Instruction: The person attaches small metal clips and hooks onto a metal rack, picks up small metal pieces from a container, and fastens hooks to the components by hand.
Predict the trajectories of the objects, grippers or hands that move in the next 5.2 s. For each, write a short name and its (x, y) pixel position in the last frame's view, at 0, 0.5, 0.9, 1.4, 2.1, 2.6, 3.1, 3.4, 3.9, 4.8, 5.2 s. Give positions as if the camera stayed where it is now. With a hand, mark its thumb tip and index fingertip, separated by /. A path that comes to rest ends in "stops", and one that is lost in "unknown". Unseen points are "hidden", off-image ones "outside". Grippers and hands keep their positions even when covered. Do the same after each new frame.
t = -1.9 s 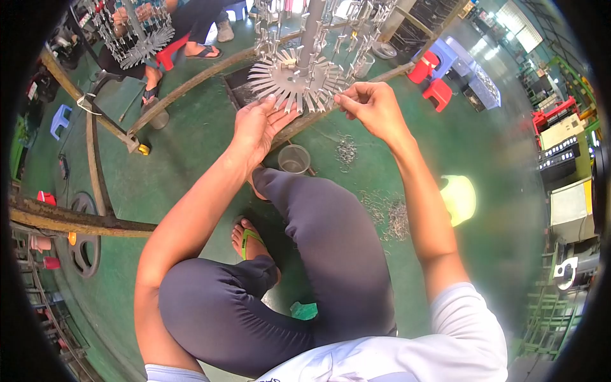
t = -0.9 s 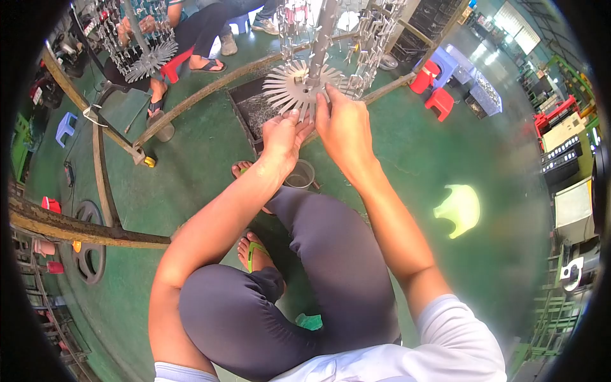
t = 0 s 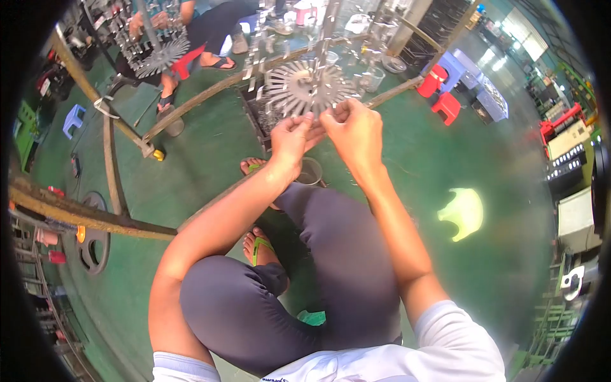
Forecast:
metal rack with spoked disc and hanging clips: (313, 82) (345, 57) (344, 57) (319, 75) (319, 90) stops
left hand: (310, 112)/(314, 119) (326, 140)/(315, 150) (343, 144)/(328, 143) (335, 146)/(332, 137) (335, 140)/(330, 133) (324, 137)/(321, 132) (321, 133)/(315, 130) (314, 134)/(312, 130) (321, 136)/(315, 134) (306, 140)/(303, 136) (309, 132)/(308, 129)
right hand: (329, 114)/(341, 114) (345, 126)/(358, 117) (340, 139)/(349, 128) (343, 153)/(352, 150) (512, 351)/(510, 254) (519, 319)/(513, 245) (527, 315)/(528, 255) (518, 331)/(522, 283) unknown

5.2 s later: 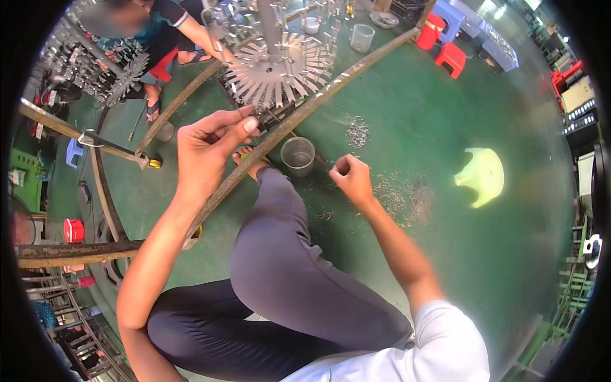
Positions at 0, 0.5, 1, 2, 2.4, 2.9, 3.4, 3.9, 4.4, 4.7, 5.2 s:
metal rack with spoked disc and hanging clips: (277, 63) (277, 63) (277, 63) (277, 63) (277, 63) (277, 63) (265, 48) (262, 50) (263, 60) (269, 61) (270, 61)
small thin wire hook: (333, 165) (275, 123) (259, 129) (266, 127) (273, 133) (266, 118) (276, 100) (273, 98) (279, 104) stops
left hand: (249, 124)/(251, 119) (251, 130)/(254, 118) (246, 131)/(250, 120) (258, 123)/(259, 113) (268, 151)/(268, 140) (266, 130)/(265, 125) (274, 108)/(274, 103) (244, 89)/(261, 93) (252, 95)/(266, 100) (256, 96)/(269, 101) (260, 100)/(270, 106)
right hand: (335, 171)/(339, 167) (279, 137)/(278, 118) (270, 145)/(267, 130) (274, 140)/(271, 129) (277, 137)/(277, 124) (264, 113)/(274, 111) (277, 88)/(286, 88) (276, 86)/(283, 87) (281, 90)/(288, 92) stops

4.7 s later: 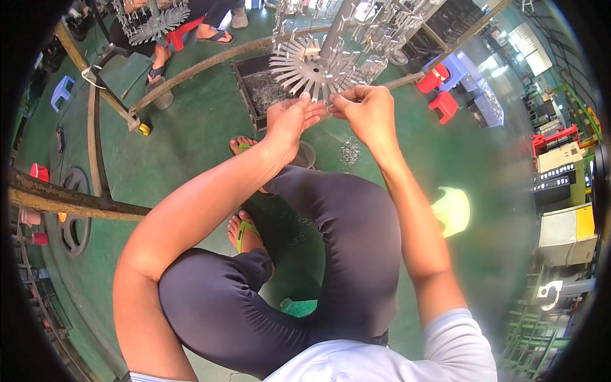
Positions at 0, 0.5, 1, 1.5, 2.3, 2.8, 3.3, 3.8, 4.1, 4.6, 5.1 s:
metal rack with spoked disc and hanging clips: (320, 65) (321, 65) (332, 66) (329, 65) (328, 69) (328, 69) (328, 69) (328, 69) (328, 69) (328, 69) (319, 60)
small thin wire hook: hidden hidden hidden hidden hidden hidden hidden (329, 114) (313, 114) (317, 106) (311, 95)
left hand: (306, 91)/(312, 100) (310, 95)/(313, 104) (318, 98)/(321, 110) (330, 88)/(326, 89) (338, 86)/(334, 76) (314, 95)/(306, 86) (313, 95)/(307, 93) (317, 103)/(310, 100) (313, 105)/(310, 102) (312, 113)/(309, 109) (306, 101)/(303, 97)
right hand: (337, 97)/(339, 100) (338, 95)/(340, 100) (345, 94)/(356, 102) (343, 86)/(351, 86) (339, 99)/(346, 91) (356, 219)/(355, 220) (340, 237)/(341, 235) (330, 127)/(337, 114) (314, 128)/(319, 115) (321, 111)/(324, 101) (317, 87)/(321, 89)

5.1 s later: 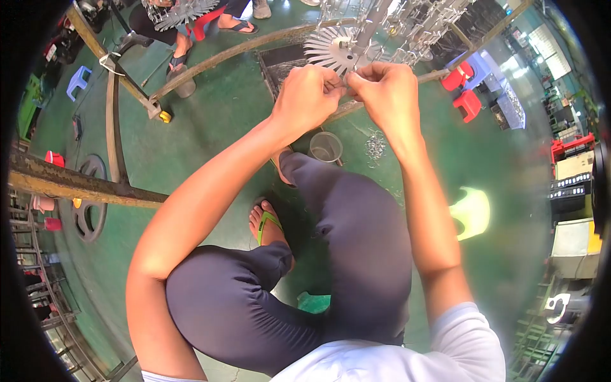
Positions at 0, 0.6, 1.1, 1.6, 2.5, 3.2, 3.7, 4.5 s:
metal rack with spoked disc and hanging clips: (351, 50) (361, 44) (368, 53) (371, 57) (372, 60) (369, 64) stops
small thin wire hook: (346, 84) (361, 79) (376, 96) (377, 95) (377, 98) (387, 99) (383, 99) (382, 96)
left hand: (340, 90)/(337, 86) (335, 65)/(341, 72) (351, 75)/(357, 87) (353, 81)/(363, 92) (352, 82)/(361, 93) (348, 85)/(360, 97) (346, 84)/(356, 97) (342, 81)/(352, 96)
right hand: (353, 76)/(356, 79) (368, 70)/(370, 76) (385, 84)/(386, 89) (384, 91)/(387, 98) (385, 93)/(389, 103) (395, 96)/(394, 101) (391, 97)/(391, 106) (388, 96)/(387, 103)

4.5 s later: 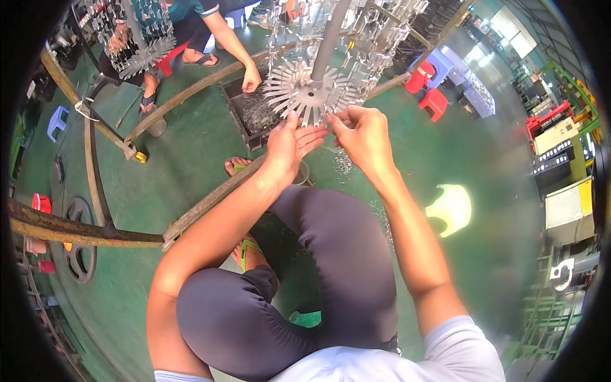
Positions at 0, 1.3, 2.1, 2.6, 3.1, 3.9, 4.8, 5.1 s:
small thin wire hook: (328, 118) (329, 120) (336, 123) hidden hidden (323, 123) (329, 130) (330, 133)
left hand: (291, 110)/(303, 122) (291, 113)/(305, 119) (299, 116)/(313, 117) (306, 113)/(322, 112) (306, 114)/(316, 121) (318, 123)/(322, 117) (321, 126)/(319, 122) (327, 129)/(322, 128)
right hand: (333, 118)/(335, 124) (336, 120)/(337, 125) (342, 123)/(348, 128) (320, 108)/(330, 102) (323, 110)/(325, 108) (327, 127)/(327, 124) (330, 132)/(334, 139) (326, 137)/(335, 142)

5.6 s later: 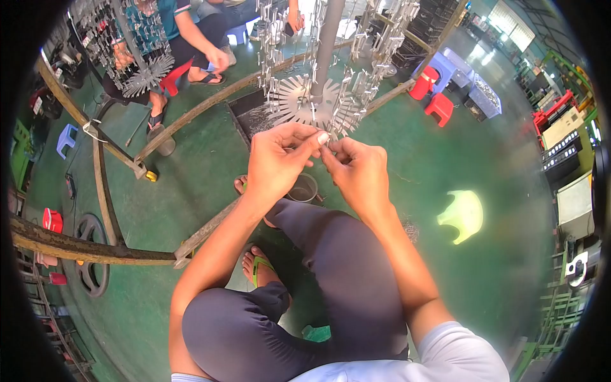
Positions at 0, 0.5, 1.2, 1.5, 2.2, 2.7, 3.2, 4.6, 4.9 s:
clear plastic cup: (303, 188) (303, 188) (303, 188) (303, 188) (298, 192) (308, 194) (324, 204) (306, 187) (306, 187)
small thin wire hook: (324, 144) (321, 142) (351, 165) hidden hidden hidden hidden hidden hidden
small bent metal clip: hidden hidden hidden hidden hidden hidden hidden (306, 164) (293, 156)
left hand: (320, 135)/(322, 136) (319, 134)/(319, 139) (273, 151)/(269, 151) (254, 154)/(248, 160) (235, 159)/(230, 166) (256, 165)/(249, 169) (260, 165)/(254, 170) (275, 149)/(275, 146) (275, 153)/(277, 150)
right hand: (326, 149)/(331, 153) (324, 146)/(330, 148) (356, 175)/(359, 174) (323, 199)/(327, 202) (308, 190)/(309, 191) (299, 199)/(301, 199) (322, 193)/(308, 196) (309, 171)/(301, 161) (297, 163)/(289, 148)

